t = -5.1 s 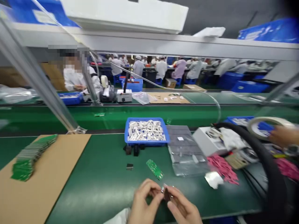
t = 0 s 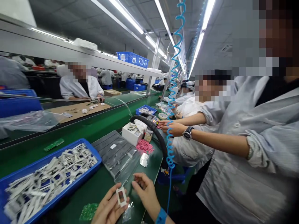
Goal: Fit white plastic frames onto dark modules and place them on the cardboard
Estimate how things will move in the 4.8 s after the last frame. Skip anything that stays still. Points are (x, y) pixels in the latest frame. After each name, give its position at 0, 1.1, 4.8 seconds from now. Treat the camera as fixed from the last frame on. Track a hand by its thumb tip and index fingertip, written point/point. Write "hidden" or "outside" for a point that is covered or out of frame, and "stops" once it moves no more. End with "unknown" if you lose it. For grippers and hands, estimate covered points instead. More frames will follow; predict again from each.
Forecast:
right hand: (133, 181)/(134, 176) (135, 177)/(132, 171) (130, 207)/(130, 203)

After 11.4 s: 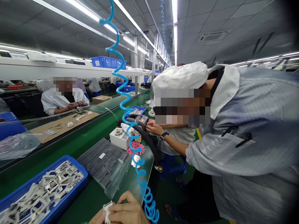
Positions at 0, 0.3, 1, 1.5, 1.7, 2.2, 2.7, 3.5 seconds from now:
white plastic frame with dark module: (108, 212) (105, 212) (103, 210) (102, 210) (103, 210) (104, 211) (103, 211) (104, 214)
right hand: outside/(106, 221) (129, 190)/(124, 192) (141, 156)/(142, 152) (139, 153)/(141, 152) (139, 153)/(140, 153) (138, 155)/(139, 155) (139, 154)/(141, 154) (110, 199)/(107, 204)

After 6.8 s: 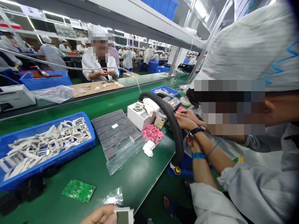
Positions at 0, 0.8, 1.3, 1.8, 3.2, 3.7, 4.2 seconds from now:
clear plastic film: (112, 198) hidden hidden outside hidden hidden hidden

